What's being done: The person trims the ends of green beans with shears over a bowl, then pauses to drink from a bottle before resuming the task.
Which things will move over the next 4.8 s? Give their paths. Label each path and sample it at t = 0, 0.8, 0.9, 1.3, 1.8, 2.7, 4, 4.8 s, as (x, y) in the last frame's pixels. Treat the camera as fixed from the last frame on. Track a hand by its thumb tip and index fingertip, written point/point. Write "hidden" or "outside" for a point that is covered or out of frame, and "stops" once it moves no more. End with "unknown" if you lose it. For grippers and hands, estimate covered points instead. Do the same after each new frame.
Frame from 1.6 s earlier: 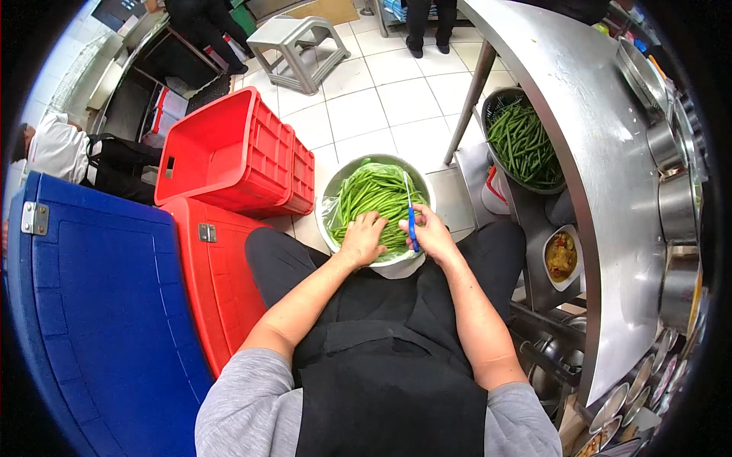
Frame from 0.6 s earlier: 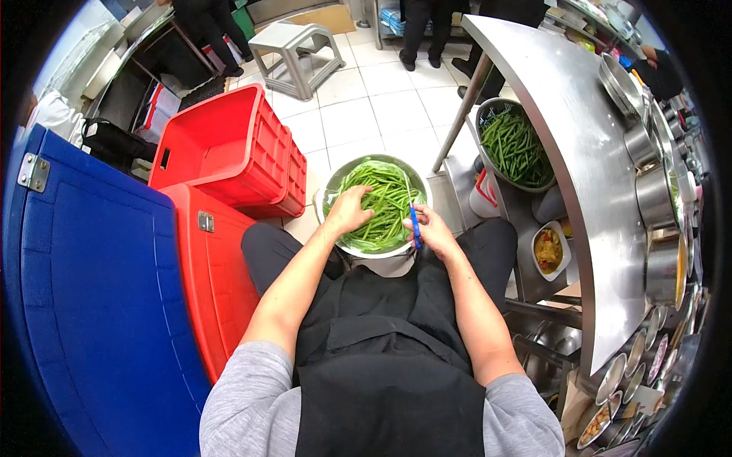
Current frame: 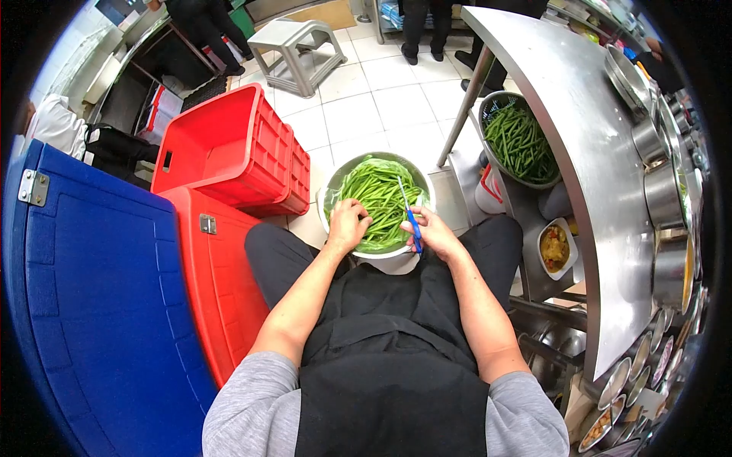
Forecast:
handful of green beans: hidden (368, 209) (369, 210) (370, 208) (353, 200) (355, 201) (359, 212) (366, 209)
left hand: (368, 221)/(364, 215) (371, 214)/(370, 208) (374, 215)/(373, 208) (375, 214)/(374, 206) (356, 193)/(355, 194) (362, 198)/(358, 198) (367, 223)/(363, 209) (371, 211)/(369, 204)
right hand: (403, 225)/(406, 213) (399, 233)/(397, 219) stops

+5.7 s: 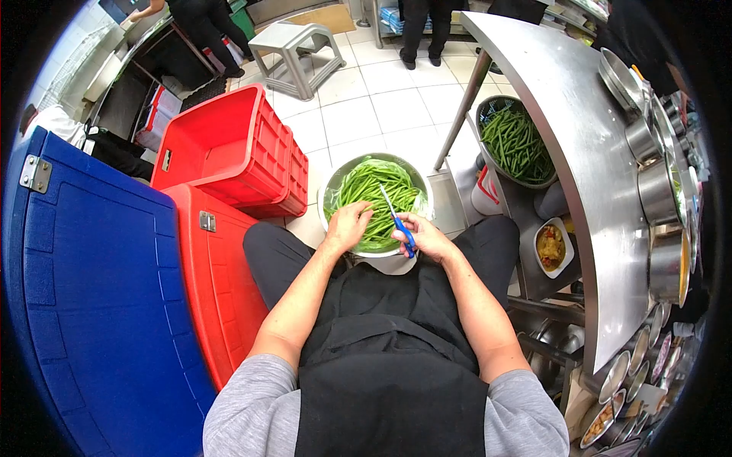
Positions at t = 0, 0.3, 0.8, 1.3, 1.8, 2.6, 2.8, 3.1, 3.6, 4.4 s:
blue-handled scissors: (397, 221) (399, 223) (390, 227) (393, 228) (409, 232) (391, 210) (391, 210) (391, 210) (387, 204) (383, 206)
handful of green beans: (365, 209) (346, 199) (358, 207) (357, 210) (354, 202) (331, 204) (340, 210) (341, 207) (345, 201) (359, 214)
left hand: (369, 211)/(369, 205) (344, 195)/(348, 192) (357, 199)/(361, 196) (352, 200)/(355, 197) (363, 203)/(361, 201) (339, 206)/(337, 208) (348, 209)/(347, 209) (349, 208)/(347, 205) (358, 210)/(353, 201) (366, 221)/(364, 211)
right hand: (394, 233)/(392, 220) (398, 232)/(395, 222) (390, 235)/(388, 224) (389, 235)/(388, 224) (399, 233)/(405, 217) (365, 321)/(365, 313) (369, 331)/(375, 324) (373, 321)/(373, 311) (400, 225)/(398, 219) (396, 225)/(396, 211)

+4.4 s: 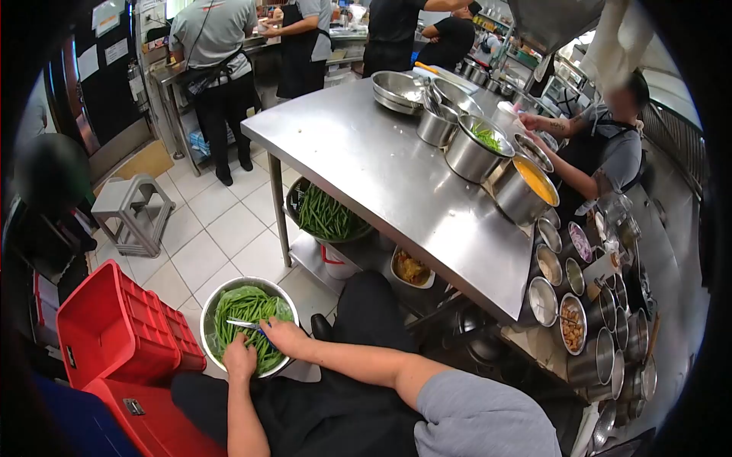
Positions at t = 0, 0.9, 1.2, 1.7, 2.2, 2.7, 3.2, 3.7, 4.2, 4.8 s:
blue-handled scissors: (256, 327) (273, 336) (269, 335) (270, 334) (271, 340) (268, 340) (270, 341) (276, 335) (275, 330) (275, 327)
handful of green beans: (241, 344) (235, 339) (239, 338) (241, 338) (224, 339) (233, 340) (232, 338) (243, 322) (236, 326) (242, 329)
left hand: (250, 346)/(244, 339) (243, 338)/(237, 332) (248, 338)/(243, 333) (249, 338)/(244, 333) (222, 331)/(223, 329) (231, 334)/(228, 330) (228, 334)/(227, 329) (251, 327)/(246, 318) (246, 329)/(239, 320) (250, 334)/(245, 325)
right hand: (275, 336)/(268, 325) (274, 344)/(271, 337) (269, 344)/(266, 336) (270, 345)/(266, 335) (270, 346)/(268, 342) (268, 345)/(265, 342) (269, 349)/(266, 342) (273, 341)/(272, 335) (272, 337)/(271, 331) (274, 335)/(274, 329)

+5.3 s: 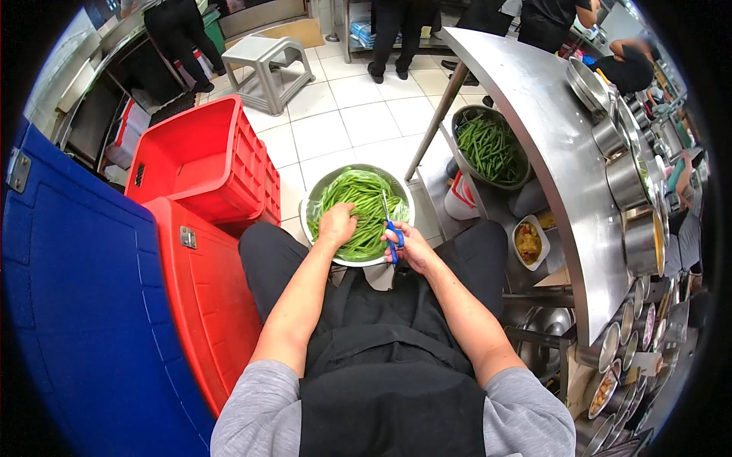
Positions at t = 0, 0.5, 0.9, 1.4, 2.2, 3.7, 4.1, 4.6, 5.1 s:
blue-handled scissors: (389, 225) (385, 226) (384, 227) (381, 232) (378, 231) (371, 223) (367, 209) (370, 206) (376, 219)
handful of green beans: (345, 211) (350, 214) (349, 215) (329, 206) (339, 214) (343, 207) (341, 210) stops
left hand: (355, 217)/(353, 210) (356, 218)/(356, 209) (353, 221)/(355, 211) (340, 202)/(338, 201) (345, 206)/(344, 207) stops
right hand: (387, 233)/(386, 226) (386, 234)/(381, 228) (384, 235)/(379, 229) (381, 238)/(376, 234) (378, 241)/(373, 233) (374, 232)/(382, 215) (377, 225)/(378, 221) (361, 235)/(358, 222) unknown

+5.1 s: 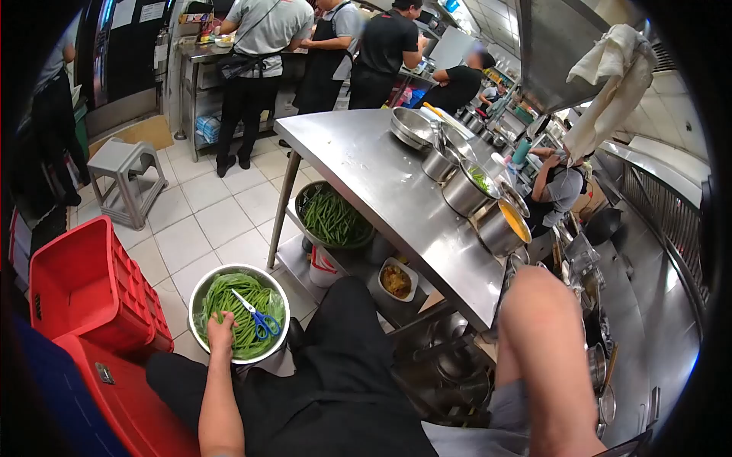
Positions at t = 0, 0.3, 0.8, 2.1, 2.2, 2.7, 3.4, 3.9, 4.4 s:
handful of green beans: (221, 318) (219, 320) (219, 321) (221, 317) (221, 316) (224, 314) (222, 320) (218, 320) (306, 245)
left hand: (230, 314)/(228, 315) (229, 315)/(226, 317) (230, 316)/(227, 316) (231, 314)/(228, 313) (232, 312)/(229, 312) (236, 311)/(231, 309) (232, 318)/(226, 316) (225, 315)/(227, 317) (314, 249)/(316, 251)

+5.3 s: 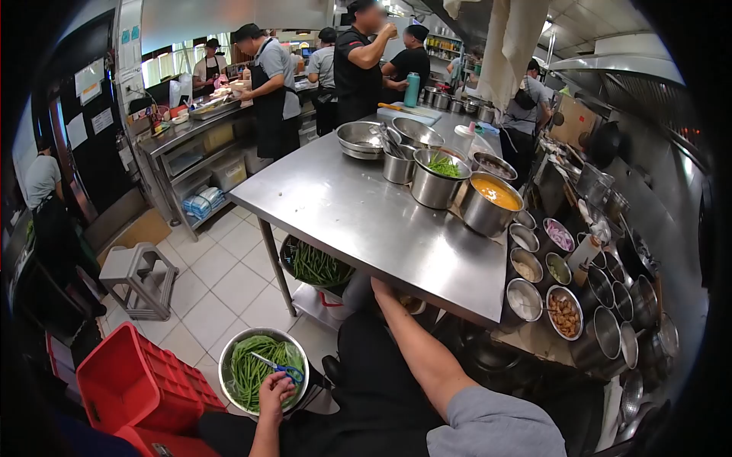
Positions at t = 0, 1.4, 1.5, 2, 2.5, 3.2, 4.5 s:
gray water bottle: (358, 290) (323, 401) (331, 411) (340, 413) (268, 452) outside hidden
gray bottle lid: hidden (333, 383) (341, 392) (325, 314) hidden hidden hidden
left hand: (285, 377)/(283, 372) (348, 421)/(303, 381) (352, 440)/(320, 385) (356, 446)/(316, 384) (284, 433)/(239, 426) (225, 424)/(182, 434) outside
right hand: (372, 259)/(377, 254) (320, 409)/(308, 376) (344, 427)/(312, 401) (353, 299)/(311, 292) (344, 345)/(329, 342) (348, 338)/(331, 333) (347, 341)/(334, 331)

